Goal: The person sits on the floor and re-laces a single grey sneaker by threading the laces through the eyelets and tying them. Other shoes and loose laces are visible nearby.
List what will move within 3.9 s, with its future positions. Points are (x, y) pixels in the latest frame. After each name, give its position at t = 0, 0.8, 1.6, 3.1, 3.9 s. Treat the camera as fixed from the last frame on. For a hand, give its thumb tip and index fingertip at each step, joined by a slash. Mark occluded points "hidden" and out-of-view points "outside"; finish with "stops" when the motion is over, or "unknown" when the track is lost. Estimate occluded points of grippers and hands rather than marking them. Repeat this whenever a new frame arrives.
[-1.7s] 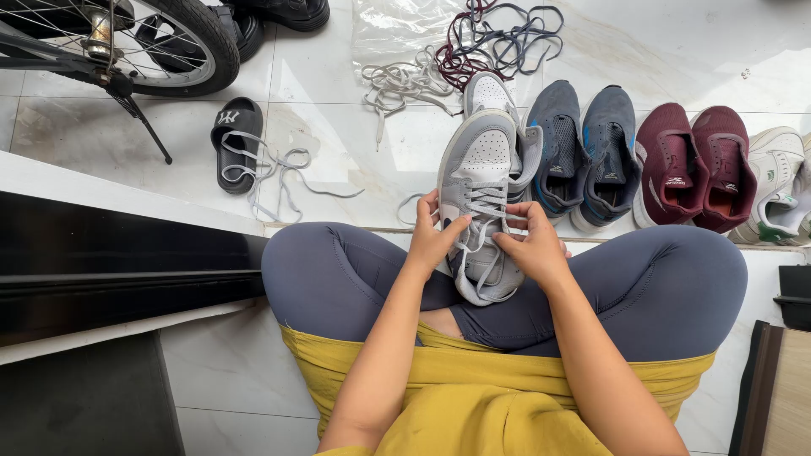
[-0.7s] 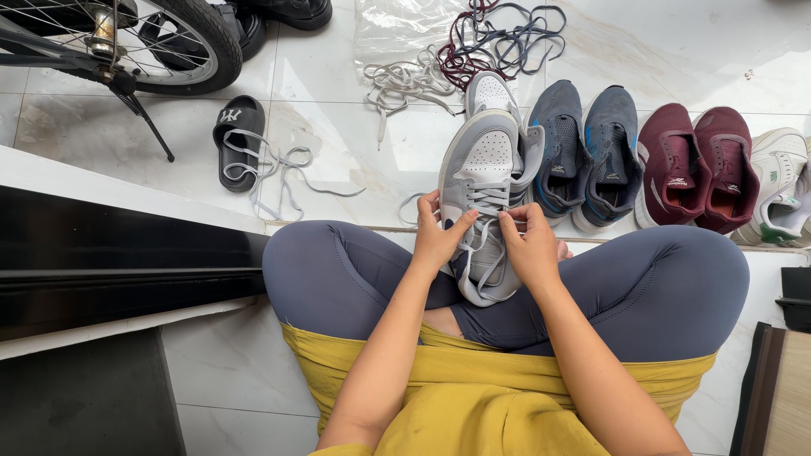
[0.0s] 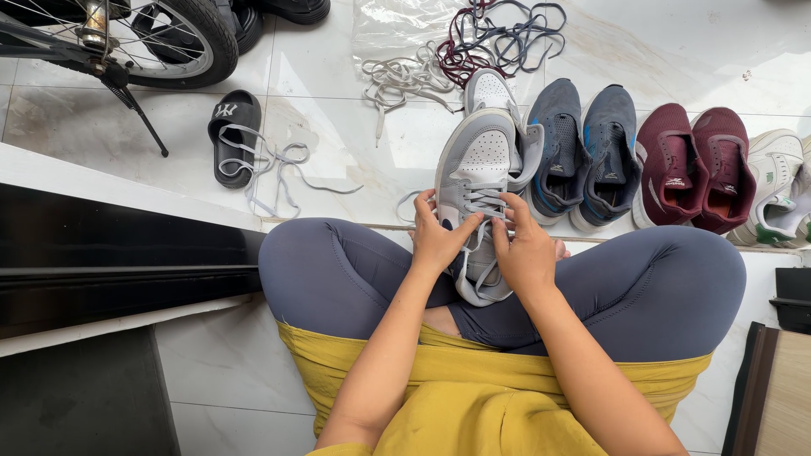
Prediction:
left hand: (481, 218)/(432, 191) (474, 198)/(430, 194) (485, 220)/(430, 191) (481, 223)/(430, 189) (476, 218)/(430, 189)
right hand: (496, 223)/(505, 199) (495, 224)/(493, 211) (499, 224)/(512, 205) stops

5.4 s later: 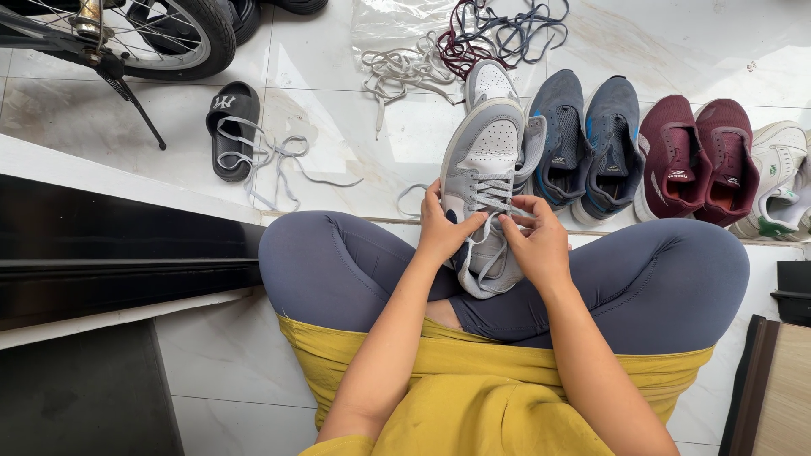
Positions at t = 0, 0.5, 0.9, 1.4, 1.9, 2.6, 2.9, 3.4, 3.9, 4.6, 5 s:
grey shoelace: (492, 208) (493, 207) (492, 205) (492, 205) (492, 205) (489, 205) (489, 205) (487, 204) (487, 208) (535, 224) (495, 209)
right hand: (502, 220)/(515, 202) (506, 207)/(520, 202) (499, 204)/(518, 199) (497, 206)/(518, 196) (505, 212)/(512, 203) (502, 212)/(511, 206) (491, 217)/(513, 206) (471, 257)/(472, 240) (472, 264)/(479, 255) (686, 223)/(674, 180) (503, 223)/(518, 216)

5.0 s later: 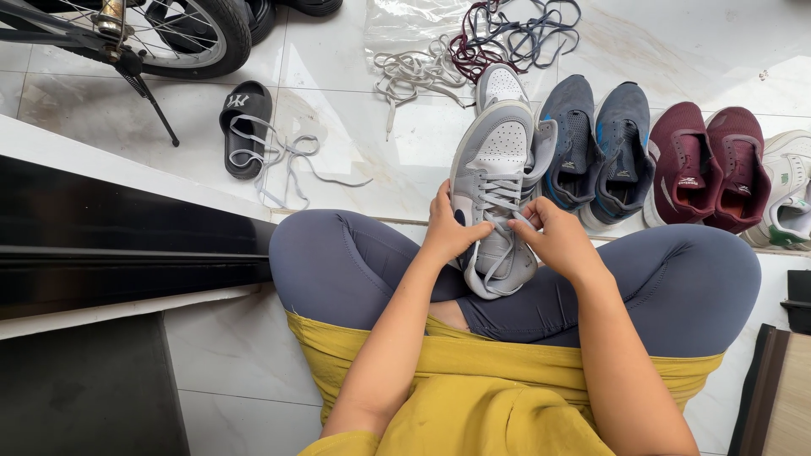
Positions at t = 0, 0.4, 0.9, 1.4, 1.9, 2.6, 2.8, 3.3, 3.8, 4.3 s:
grey shoelace: (503, 210) (520, 213) (556, 227) (549, 232) (531, 218) (514, 212) (516, 215) (509, 208) stops
right hand: (511, 224)/(526, 218) (577, 215)/(577, 225) outside/(786, 286) (762, 248)/(756, 268) (678, 195)/(687, 177) (578, 242)/(567, 214) (573, 238)/(557, 231) (529, 220)/(528, 208) (511, 218)/(514, 206) (511, 227)/(524, 221)

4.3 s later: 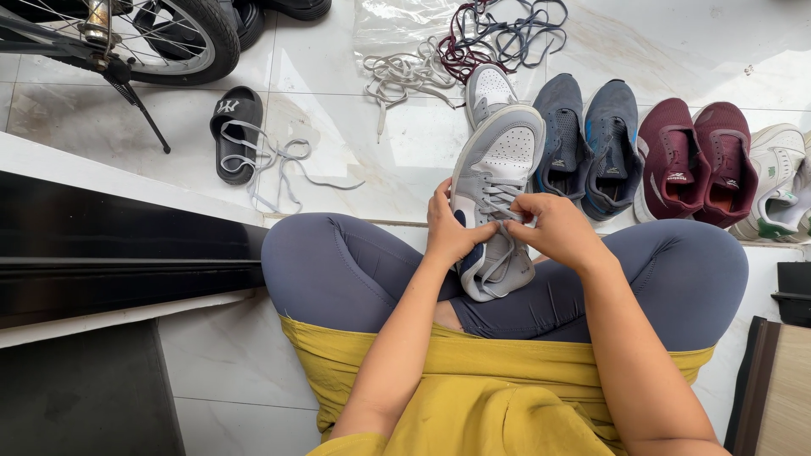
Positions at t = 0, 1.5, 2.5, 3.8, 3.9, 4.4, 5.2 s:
grey and white sneaker: (497, 200) (488, 202) (471, 197) (476, 200) (476, 198) (482, 199) (485, 202)
grey shoelace: (501, 209) (500, 215) (513, 214) (523, 255) (508, 254) (497, 231) (473, 250)
left hand: (494, 226)/(446, 179) (490, 227)/(441, 182) (473, 220)/(425, 188) (475, 223)/(433, 185) (477, 223)/(433, 184) (479, 224)/(434, 183) (480, 225)/(442, 183)
right hand: (506, 227)/(518, 220) (524, 246)/(538, 216) (575, 191)/(580, 210) (679, 287)/(678, 303) (574, 247)/(567, 255) (537, 204)/(538, 207) (483, 206)/(485, 200)

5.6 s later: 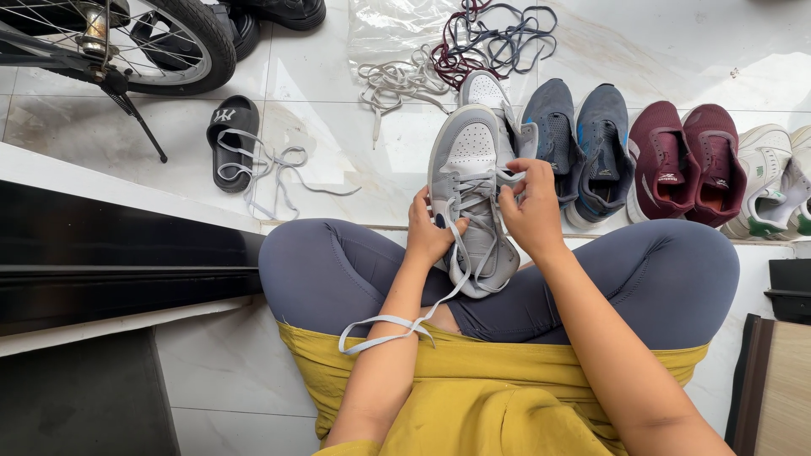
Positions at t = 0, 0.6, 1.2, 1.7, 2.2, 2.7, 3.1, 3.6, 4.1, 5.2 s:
grey and white sneaker: (471, 200) (476, 201) (476, 201) (475, 202) (476, 203) (480, 203) (481, 202) (482, 202) stops
grey shoelace: (464, 241) (465, 240) (465, 206) (496, 192) (465, 205) (513, 193) (502, 189) (479, 203) stops
left hand: (466, 221)/(426, 186) (473, 226)/(433, 187) (472, 225)/(431, 186) (470, 225)/(430, 186) (473, 227)/(433, 185) (477, 229)/(436, 186) (479, 227)/(436, 184) (479, 227)/(436, 183) (484, 230)/(442, 183) (480, 229)/(444, 184)
right hand: (503, 188)/(505, 172) (475, 199)/(477, 194) (494, 200)/(493, 187) (635, 150)/(637, 150) (473, 201)/(473, 195) (651, 150)/(649, 153) (590, 167)/(596, 144) (480, 200)/(483, 191) (498, 210)/(489, 198) (488, 211)/(492, 203)

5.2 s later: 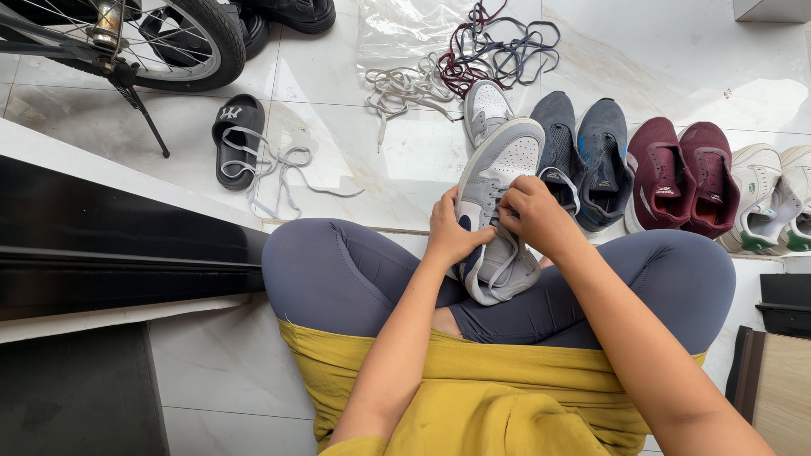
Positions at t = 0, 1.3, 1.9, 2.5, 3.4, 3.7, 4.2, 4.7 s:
grey and white sneaker: (498, 210) (500, 209) (494, 208) (493, 208) (495, 209) (489, 208) (480, 205) (482, 207)
left hand: (492, 231)/(457, 186) (499, 232)/(454, 186) (488, 228)/(446, 189) (488, 230)/(447, 190) (484, 228)/(448, 188) (481, 227)/(443, 188) (473, 224)/(436, 193) (474, 225)/(436, 193)
right hand: (502, 213)/(506, 206) (494, 210)/(479, 202) (507, 193)/(498, 178) (493, 205)/(497, 201) (508, 213)/(511, 211) (578, 229)/(579, 223) unknown

